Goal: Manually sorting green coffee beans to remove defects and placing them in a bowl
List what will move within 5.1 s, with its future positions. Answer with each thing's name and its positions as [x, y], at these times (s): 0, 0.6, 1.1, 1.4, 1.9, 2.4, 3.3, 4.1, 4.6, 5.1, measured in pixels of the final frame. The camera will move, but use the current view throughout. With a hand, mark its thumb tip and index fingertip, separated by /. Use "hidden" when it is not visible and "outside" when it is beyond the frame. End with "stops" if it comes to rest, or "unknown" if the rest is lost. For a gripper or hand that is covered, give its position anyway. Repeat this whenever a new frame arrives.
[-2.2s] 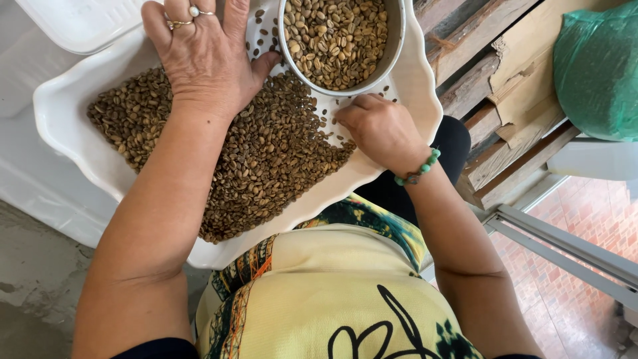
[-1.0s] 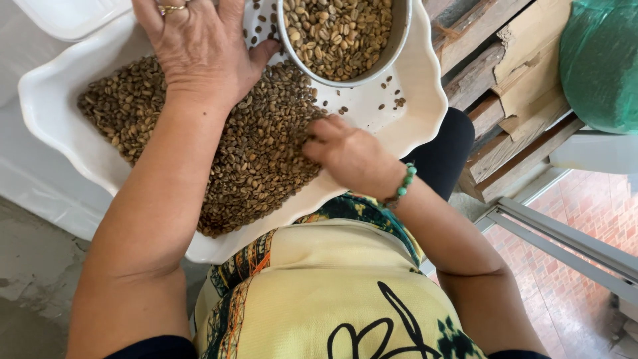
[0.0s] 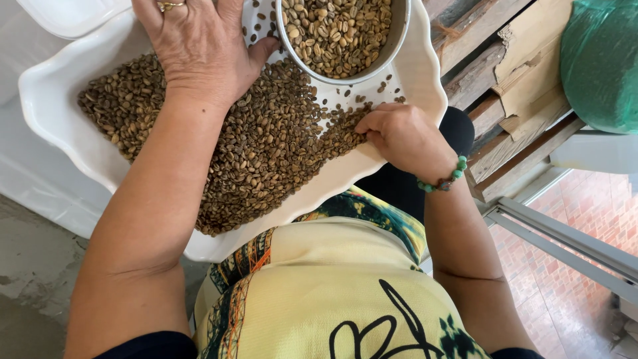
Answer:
white scalloped plastic tray: [237, 115] [237, 114] [238, 115] [239, 111] [241, 105] [239, 105] [236, 103] [242, 102] stops
pile of green coffee beans: [244, 143] [244, 143] [244, 142] [243, 142] [241, 139] [240, 143] [240, 143] [238, 146] [197, 138] [235, 148]
right hand: [372, 130]/[358, 131] [342, 120]/[336, 126] [332, 120]/[344, 131] [366, 123]/[359, 121] [275, 139]/[267, 108] [384, 104]/[388, 106] [371, 85]/[380, 56] [404, 74]/[408, 67] stops

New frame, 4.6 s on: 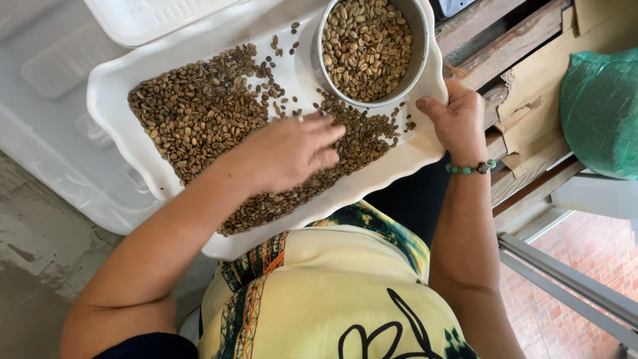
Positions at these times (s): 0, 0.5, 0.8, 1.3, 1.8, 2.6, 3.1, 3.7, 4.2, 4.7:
white scalloped plastic tray: [269, 114] [272, 113] [272, 113] [277, 107] [282, 106] [266, 109] [266, 113] stops
round metal bowl of beans: [373, 47] [376, 50] [379, 59] [375, 42] stops
pile of green coffee beans: [231, 142] [263, 154] [259, 174] [248, 135] [271, 162] [237, 134] [260, 154] [262, 156] stops
left hand: [347, 154]/[347, 127] [306, 81]/[313, 48] [313, 119]/[321, 104] [360, 135]/[359, 143] [311, 88]/[308, 88] [341, 118]/[345, 122] [272, 3]/outside outside outside outside
right hand: [414, 102]/[421, 94] [418, 102]/[424, 94] [421, 99]/[426, 90] [419, 98]/[425, 88] [417, 97]/[423, 87] [419, 95]/[421, 89] [417, 88]/[420, 77] [363, 112]/[351, 104] [343, 114]/[346, 116] [371, 125]/[374, 137]

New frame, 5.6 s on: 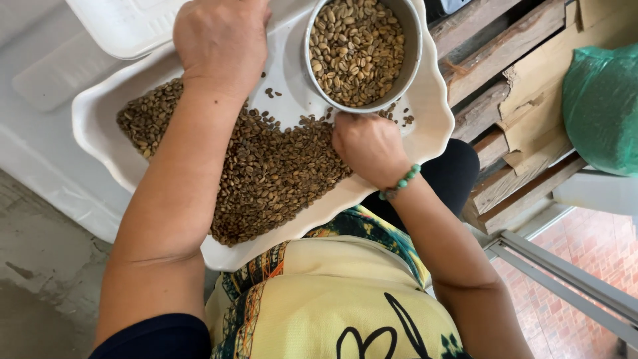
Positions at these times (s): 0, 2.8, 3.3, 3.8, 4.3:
right hand: [344, 124]/[346, 138] [389, 152]/[382, 146] [369, 135]/[356, 133] [424, 125]/[429, 122] [431, 132]/[431, 127]

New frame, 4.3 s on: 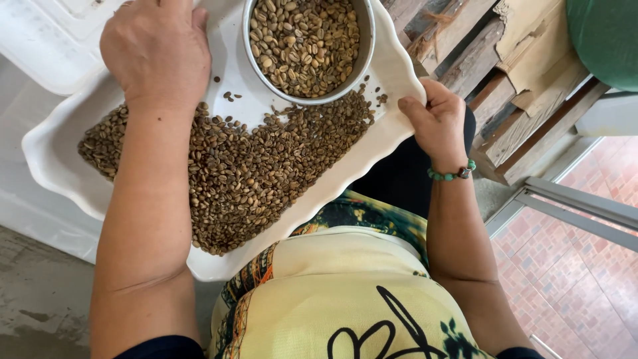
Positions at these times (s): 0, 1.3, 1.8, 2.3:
left hand: [200, 16]/outside [178, 93]/[180, 100] [175, 31]/[184, 37] [174, 22]/[188, 42]
right hand: [403, 100]/[402, 95] [338, 159]/[331, 154] [362, 273]/[353, 258] [332, 97]/[326, 110]

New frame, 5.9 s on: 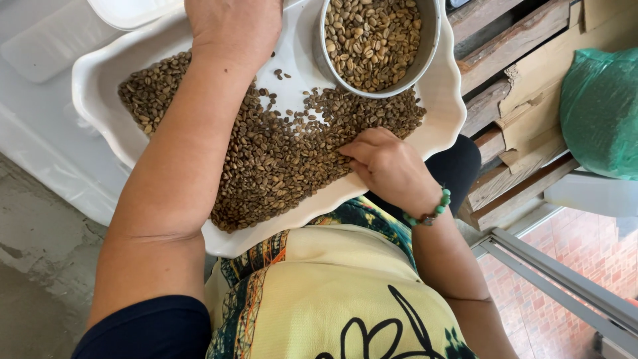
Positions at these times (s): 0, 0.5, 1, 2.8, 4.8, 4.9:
pile of green coffee beans: [265, 150] [269, 148] [271, 144] [278, 137] stops
right hand: [356, 158]/[342, 148] [363, 153]/[344, 140] [359, 144]/[348, 115] [382, 174]/[381, 159] [430, 130]/[461, 98] [422, 137]/[442, 103]

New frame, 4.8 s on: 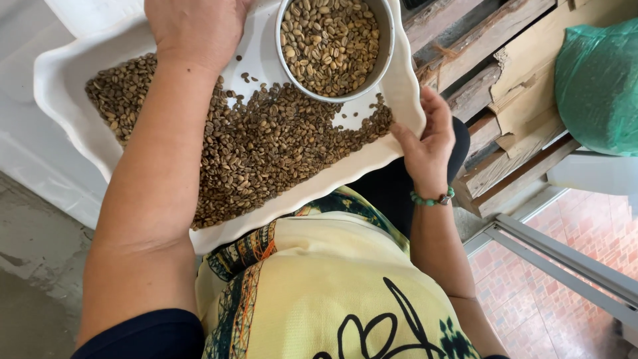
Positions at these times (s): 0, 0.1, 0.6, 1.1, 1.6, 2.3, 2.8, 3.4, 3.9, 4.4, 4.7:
pile of green coffee beans: [235, 142] [235, 142] [235, 142] [212, 139] stops
left hand: [257, 6]/[242, 2] [260, 13]/[247, 9] [265, 85]/[267, 82] [304, 152]/[308, 121] [316, 145]/[328, 130] [329, 151]/[334, 136] [324, 155]/[339, 134] [340, 152]/[356, 140] [351, 148]/[350, 143] [338, 137]/[349, 136] [342, 137]/[357, 128]
right hand: [392, 126]/[418, 94] [385, 134]/[403, 99] [397, 145]/[396, 110] [392, 148]/[393, 110] [392, 151]/[395, 117] stops

